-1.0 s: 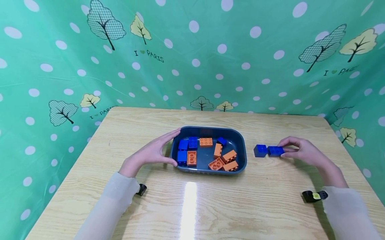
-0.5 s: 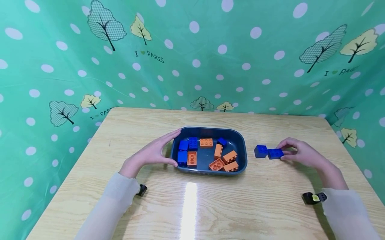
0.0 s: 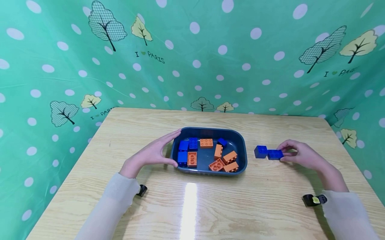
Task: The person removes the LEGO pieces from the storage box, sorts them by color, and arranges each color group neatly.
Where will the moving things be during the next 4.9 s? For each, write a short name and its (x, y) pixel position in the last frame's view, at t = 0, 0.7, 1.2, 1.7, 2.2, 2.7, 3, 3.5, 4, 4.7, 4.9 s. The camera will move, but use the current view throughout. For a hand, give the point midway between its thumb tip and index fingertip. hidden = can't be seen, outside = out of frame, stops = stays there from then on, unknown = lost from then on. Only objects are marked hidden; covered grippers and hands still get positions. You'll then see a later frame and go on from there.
right hand: (278, 156) (282, 150) (279, 143) (269, 135) (251, 125) (222, 117) (204, 119) (185, 138) (182, 144) stops

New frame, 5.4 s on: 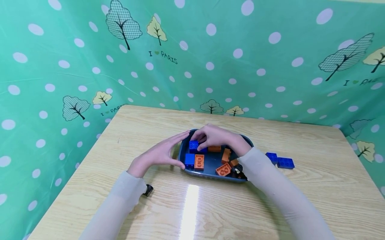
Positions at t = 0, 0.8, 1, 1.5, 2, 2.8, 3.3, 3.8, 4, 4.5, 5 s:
blue square LEGO brick: (194, 146) (200, 144) (202, 143) (210, 141) (220, 140) (234, 139) (242, 139) (249, 139) (251, 139) (256, 139) (263, 138)
right hand: (191, 146) (197, 144) (200, 143) (208, 142) (218, 141) (233, 139) (241, 139) (248, 139) (251, 139) (256, 139) (264, 137)

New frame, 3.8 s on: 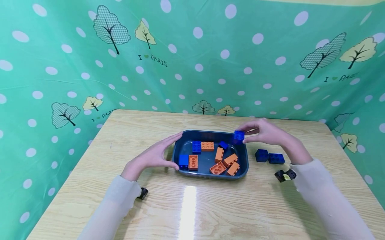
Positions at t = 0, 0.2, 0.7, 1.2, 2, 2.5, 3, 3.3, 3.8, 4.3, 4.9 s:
blue square LEGO brick: (239, 137) (241, 137) (246, 136) (253, 135) (260, 140) (261, 142) stops
right hand: (238, 137) (241, 136) (245, 137) (253, 134) (263, 139) (263, 141) (263, 142) (263, 143) (263, 141) (265, 139) (262, 136)

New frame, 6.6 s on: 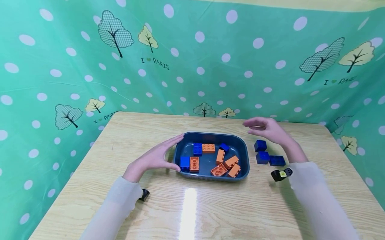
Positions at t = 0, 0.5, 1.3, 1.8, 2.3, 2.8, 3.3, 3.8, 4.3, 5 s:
right hand: (245, 127) (236, 125) (213, 124) (198, 127) (187, 147) (183, 156) (183, 157) (182, 162) (182, 162) (182, 158)

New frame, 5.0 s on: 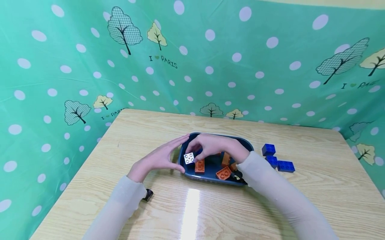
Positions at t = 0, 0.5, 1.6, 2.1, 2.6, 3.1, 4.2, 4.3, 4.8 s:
blue square LEGO brick: (189, 158) (192, 151) (208, 138) (223, 131) (244, 125) (263, 128) (287, 138) (287, 140) (287, 146)
right hand: (187, 159) (190, 152) (207, 137) (224, 129) (247, 123) (268, 127) (294, 137) (295, 139) (294, 146)

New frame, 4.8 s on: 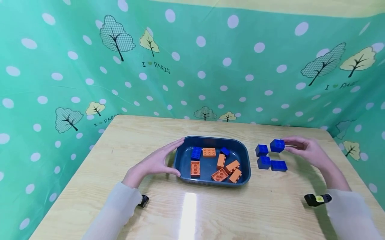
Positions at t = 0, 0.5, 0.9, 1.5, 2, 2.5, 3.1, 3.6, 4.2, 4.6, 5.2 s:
right hand: (285, 145) (283, 150) (282, 151) (283, 149) (285, 142) (278, 133) (258, 122) (225, 116) (192, 133) (188, 148) (189, 156)

